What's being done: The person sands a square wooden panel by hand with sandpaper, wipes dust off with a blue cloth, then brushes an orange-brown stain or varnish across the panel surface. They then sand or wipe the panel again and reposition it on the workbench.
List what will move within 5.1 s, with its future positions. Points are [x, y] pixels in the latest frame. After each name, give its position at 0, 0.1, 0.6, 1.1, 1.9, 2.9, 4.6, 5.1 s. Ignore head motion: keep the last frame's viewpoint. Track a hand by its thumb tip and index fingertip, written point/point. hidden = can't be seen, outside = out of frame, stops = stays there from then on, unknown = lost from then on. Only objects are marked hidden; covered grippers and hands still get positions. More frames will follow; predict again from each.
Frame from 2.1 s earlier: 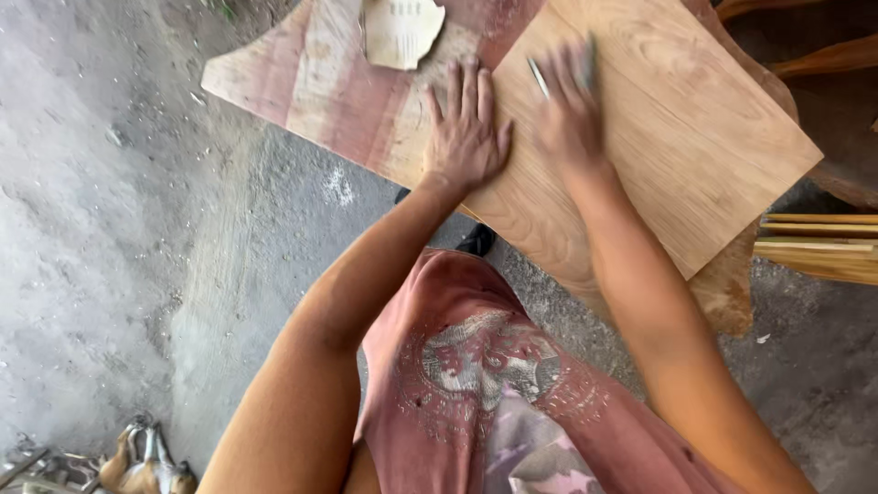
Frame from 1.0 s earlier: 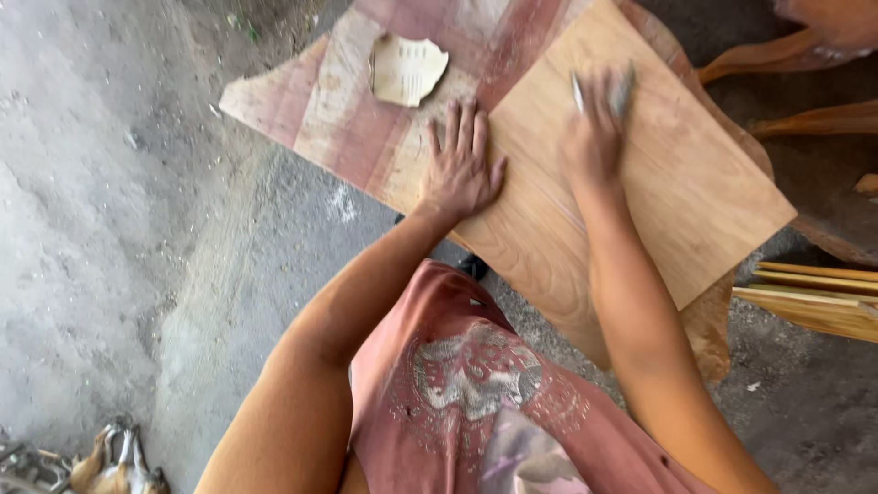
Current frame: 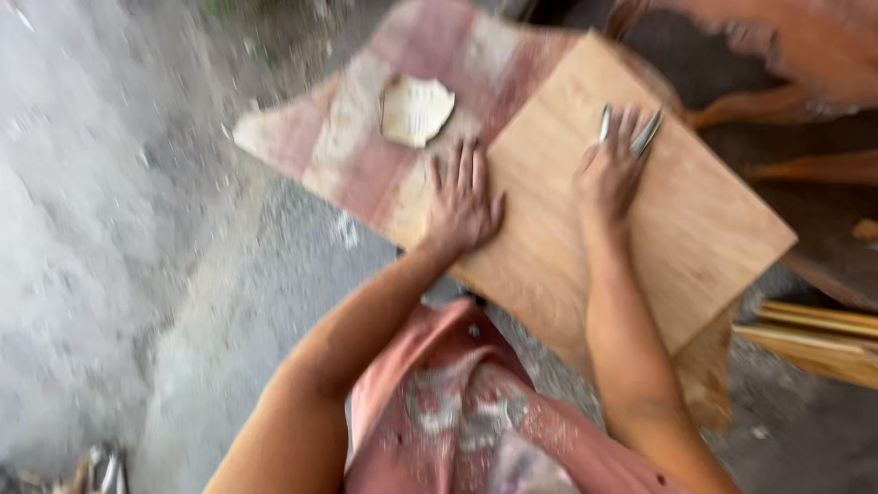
folded grey sandpaper: [630, 128] [576, 63] [593, 51] [656, 115] [605, 169] [476, 247] [611, 262] [686, 161]
left hand: [501, 193]/[474, 152] [499, 193]/[473, 150] [504, 191]/[478, 144] [501, 192]/[473, 150] [491, 177]/[466, 131] [569, 167]/[591, 106] [554, 159]/[577, 100] [530, 138]/[556, 97]
right hand: [577, 105]/[591, 66] [562, 71]/[573, 32] [566, 64]/[572, 29] [615, 92]/[608, 73] [639, 183]/[664, 148] [462, 265]/[479, 242] [577, 257]/[599, 245] [643, 153]/[687, 135]

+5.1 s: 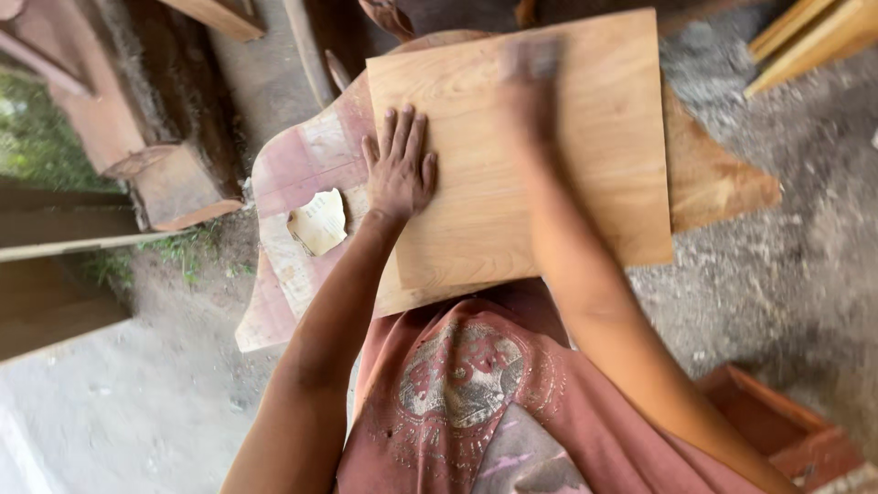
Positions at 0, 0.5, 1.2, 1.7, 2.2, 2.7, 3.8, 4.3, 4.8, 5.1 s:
folded grey sandpaper: [531, 59] [557, 24] [420, 242] [328, 227] [325, 254] stops
blue cloth: hidden hidden hidden hidden hidden outside hidden [750, 293] [601, 359] [505, 401]
left hand: [431, 152]/[418, 111] [357, 245]/[299, 225] [443, 251]/[402, 219] [363, 228]/[331, 218] [417, 277]/[387, 267] [490, 251]/[465, 232] [428, 236]/[388, 223] [379, 176]/[340, 151] [380, 182]/[341, 163] [373, 184]/[340, 163]
right hand: [513, 77]/[525, 36] [519, 53]/[516, 8] [456, 231]/[460, 221] [579, 124]/[584, 98] outside outside outside outside/[870, 239] outside [556, 322]/[509, 323]

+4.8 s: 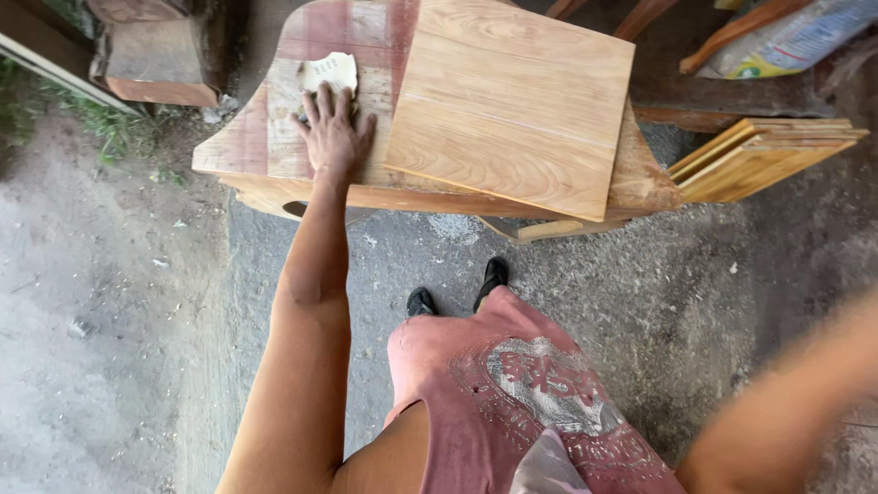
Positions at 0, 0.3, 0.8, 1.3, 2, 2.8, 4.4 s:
blue cloth: [525, 307] [435, 312] [488, 284] [541, 256] [844, 9] outside outside
left hand: [377, 112]/[347, 84] [369, 113]/[345, 86] [371, 115]/[339, 84] [365, 121]/[323, 75] [373, 205]/[324, 194] [447, 136]/[440, 128] [475, 147]/[474, 119]
right hand: [809, 227]/[850, 187] [492, 278]/[451, 266] [815, 278]/[863, 251] [614, 275]/[587, 254] outside outside outside

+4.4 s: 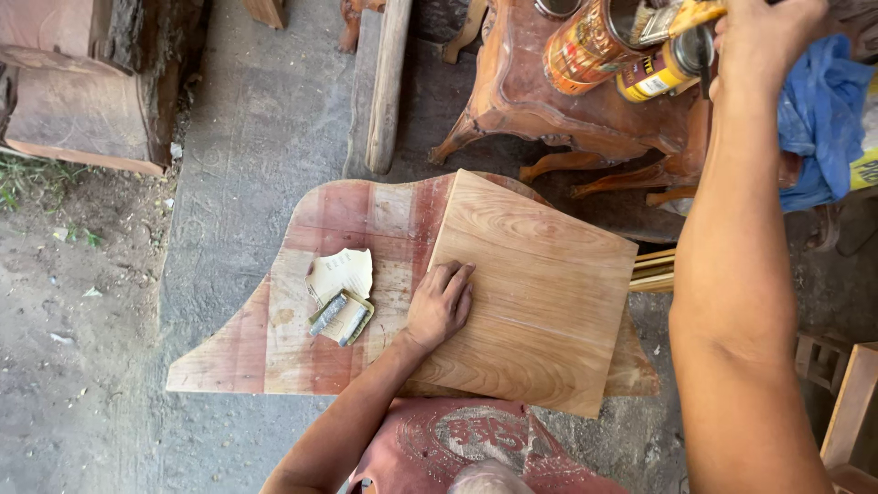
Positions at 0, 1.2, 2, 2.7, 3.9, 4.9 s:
yellow-handled paintbrush: [690, 15] [603, 334] [565, 360] [532, 328] [451, 400] [555, 384]
left hand: [469, 288]/[472, 264] [419, 280]/[396, 258] [427, 246]/[425, 218] [430, 239]/[435, 222] [444, 248]/[439, 230] [443, 249]/[442, 217]
right hand: outside [629, 319]/[621, 311] [549, 353]/[550, 352] [525, 320]/[527, 322] [447, 400]/[448, 388] [538, 372]/[540, 375]

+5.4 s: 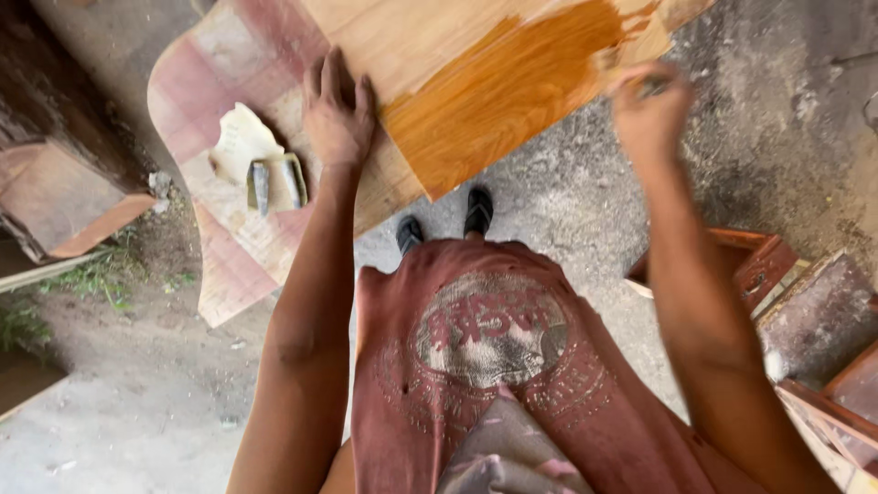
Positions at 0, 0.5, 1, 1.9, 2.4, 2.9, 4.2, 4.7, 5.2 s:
yellow-handled paintbrush: [631, 80] [623, 69] outside outside [579, 126] [542, 167] hidden hidden hidden
left hand: [364, 73]/[335, 40] [363, 76]/[333, 42] [362, 82]/[333, 48] [368, 85]/[338, 50] [358, 80]/[330, 45] [348, 62]/[335, 32] [346, 91]/[329, 81] [351, 91]/[335, 83] [345, 88]/[329, 78]
right hand: [598, 97]/[600, 98] [636, 57]/[632, 62] [632, 1]/outside outside [593, 115]/[595, 115] [548, 144]/[551, 137] outside outside unknown

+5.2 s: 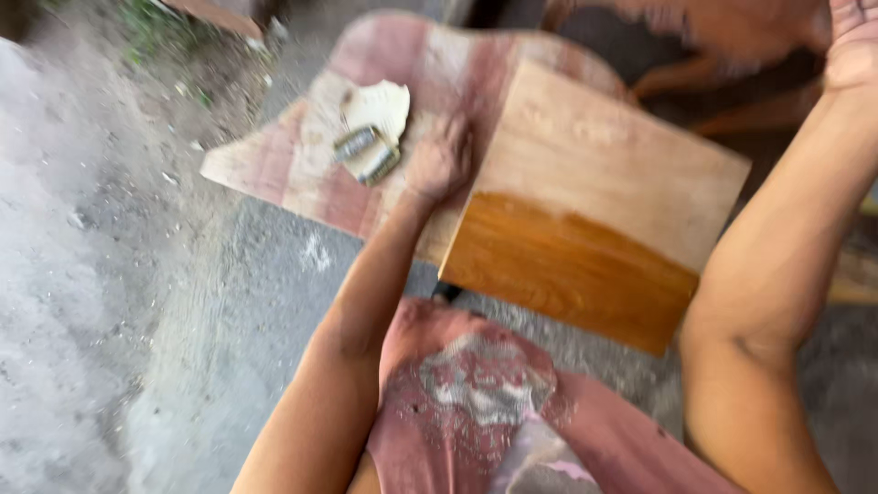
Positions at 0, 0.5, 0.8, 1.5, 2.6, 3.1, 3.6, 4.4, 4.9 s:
yellow-handled paintbrush: hidden [580, 231] [694, 235] [530, 218] [578, 90] [585, 92] [720, 163] [568, 170] [622, 163]
left hand: [470, 135]/[468, 118] [463, 121]/[463, 101] [470, 132]/[462, 95] [478, 129]/[458, 87] [469, 127]/[451, 90] [471, 136]/[464, 112] [477, 151]/[475, 142] [467, 142]/[469, 137] [465, 152]/[463, 137]

